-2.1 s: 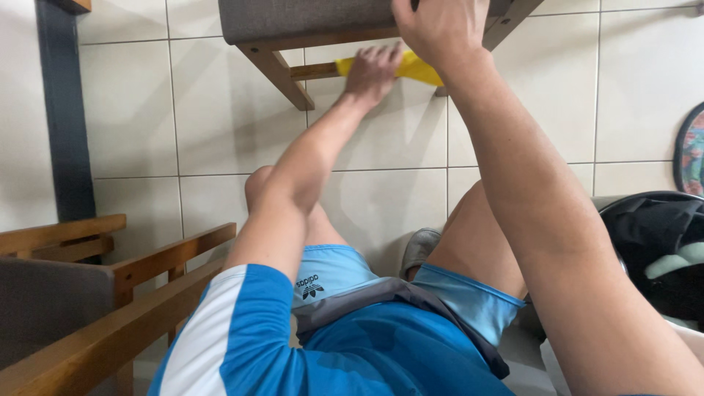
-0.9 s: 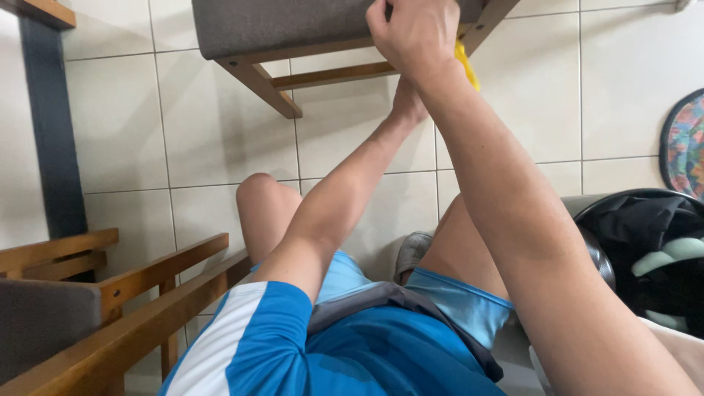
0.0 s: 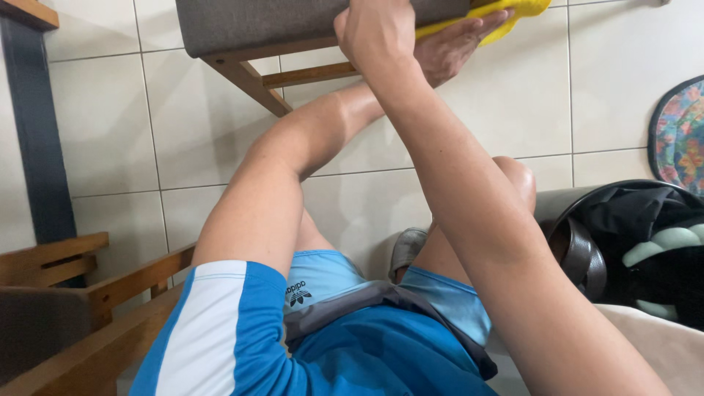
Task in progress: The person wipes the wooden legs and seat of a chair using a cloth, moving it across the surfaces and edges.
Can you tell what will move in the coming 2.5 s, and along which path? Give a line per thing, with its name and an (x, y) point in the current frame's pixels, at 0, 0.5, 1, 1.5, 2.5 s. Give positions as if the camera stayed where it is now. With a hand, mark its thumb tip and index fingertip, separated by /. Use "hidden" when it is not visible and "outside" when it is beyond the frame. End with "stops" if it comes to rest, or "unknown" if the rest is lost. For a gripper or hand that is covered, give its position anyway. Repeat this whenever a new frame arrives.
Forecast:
yellow cleaning cloth: (497, 20) (479, 28) (428, 58) (424, 76) (426, 77)
wooden chair with grey cushioned seat: (303, 22) (310, 17) (312, 10) (313, 0) outside
left hand: (453, 52)/(480, 26) (446, 65)/(469, 44) (435, 83)/(440, 69) (427, 100)/(425, 88) (429, 95)/(428, 82)
right hand: (347, 10)/(363, 22) (344, 17)/outside (344, 19)/outside (346, 23)/outside (342, 24)/outside

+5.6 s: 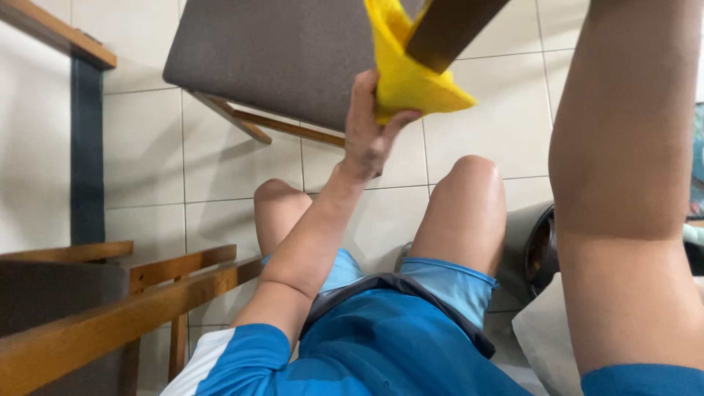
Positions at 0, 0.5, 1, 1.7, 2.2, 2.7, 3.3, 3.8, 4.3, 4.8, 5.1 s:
yellow cleaning cloth: (409, 79) (427, 51) (486, 25) outside outside outside outside outside outside outside outside
left hand: (419, 112)/(391, 71) (429, 84)/(399, 52) (491, 69)/(428, 10) (543, 5)/outside outside outside outside outside outside outside outside

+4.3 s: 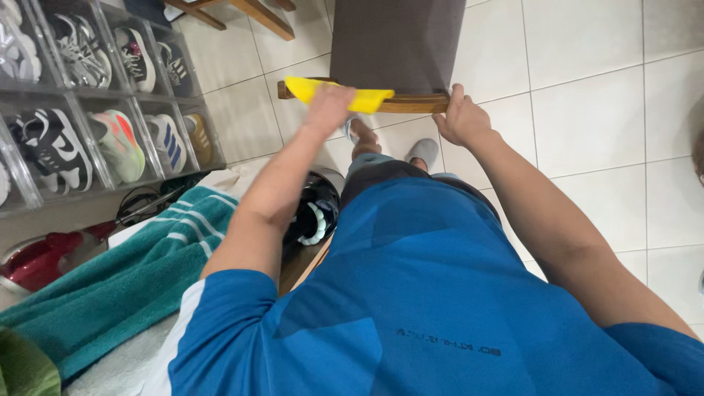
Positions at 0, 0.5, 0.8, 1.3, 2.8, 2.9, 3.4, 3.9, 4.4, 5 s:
yellow cleaning cloth: (343, 96) (314, 119) (254, 114) (321, 112) (340, 115) (376, 115) (335, 128) (409, 117) (343, 128) (414, 113)
wooden chair with grey cushioned seat: (394, 49) (378, 54) (369, 46) (362, 40) (391, 41) (395, 45) (390, 47) (385, 53) stops
left hand: (351, 112)/(352, 91) (319, 134)/(318, 124) (266, 125)/(267, 123) (324, 111)/(328, 109) (368, 141)/(371, 111) (397, 128)/(412, 100) (348, 137)/(356, 118) (422, 120)/(424, 105) (355, 116)/(344, 129) (435, 98)/(435, 91)
right hand: (438, 116)/(459, 92) (455, 113)/(460, 96) (456, 111)/(462, 93) (453, 109)/(463, 96) (451, 119)/(455, 76) (450, 120)/(455, 79) (450, 120)/(460, 94) stops

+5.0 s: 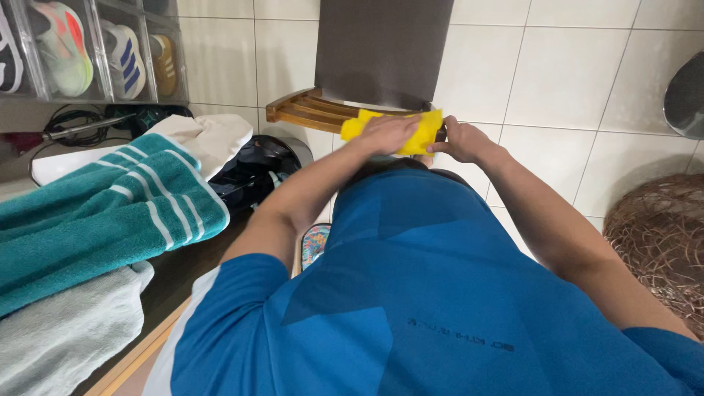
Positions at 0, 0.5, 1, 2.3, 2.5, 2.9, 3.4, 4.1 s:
yellow cleaning cloth: (396, 131) (296, 112) (295, 98) (362, 118) (423, 120) (426, 122) (312, 107) (412, 125)
wooden chair with grey cushioned seat: (381, 61) (380, 58) (380, 56) (374, 43) (378, 44) (381, 46) (376, 49) (381, 42)
left hand: (419, 124)/(421, 115) (328, 110)/(322, 111) (313, 110)/(323, 104) (364, 119)/(364, 117) (408, 121)/(420, 117) (423, 130)/(429, 123) (327, 111)/(327, 110) (403, 134)/(418, 121)

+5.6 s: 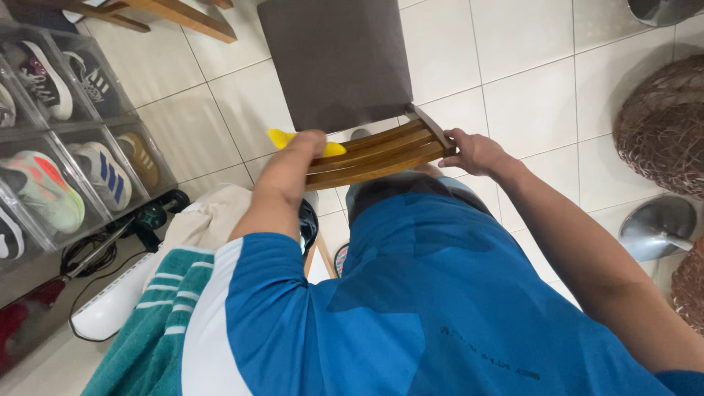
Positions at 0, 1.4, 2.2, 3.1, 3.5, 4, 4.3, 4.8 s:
yellow cleaning cloth: (306, 143) (373, 137) (418, 118) (388, 128) (379, 134) (383, 149) (324, 160) (334, 176)
wooden chair with grey cushioned seat: (341, 75) (350, 65) (345, 69) (342, 81) (348, 82) (351, 95) (352, 97) (356, 106)
left hand: (318, 153)/(318, 150) (392, 122)/(376, 126) (412, 130)/(408, 122) (386, 132)/(372, 139) (385, 118)/(387, 132) (379, 159)/(379, 143) (320, 165)/(313, 154) (337, 195)/(333, 165)

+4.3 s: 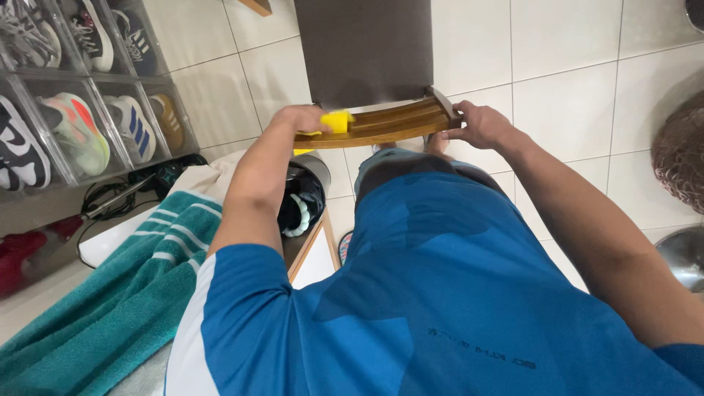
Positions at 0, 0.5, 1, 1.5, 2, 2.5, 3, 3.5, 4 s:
yellow cleaning cloth: (332, 123) (339, 137) (454, 123) (445, 133) (437, 106) (433, 113) (434, 86) (437, 98) (448, 111)
wooden chair with grey cushioned seat: (366, 57) (369, 67) (372, 63) (378, 41) (394, 15) (416, 2) (412, 9) (412, 21) (381, 46)
left hand: (328, 126)/(323, 117) (340, 157)/(340, 127) (459, 133)/(462, 99) (468, 116)/(457, 108) (452, 100)/(450, 103) (447, 108)/(440, 112) (448, 118)/(439, 118) (445, 137)/(437, 134) (459, 142)/(467, 131)
right hand: (440, 136)/(460, 107) (443, 136)/(460, 104) (459, 139)/(454, 113) (463, 139)/(457, 125) (460, 141)/(451, 130) (463, 149)/(451, 131) (461, 157)/(447, 141) (466, 157)/(452, 147) (465, 132)/(458, 126)

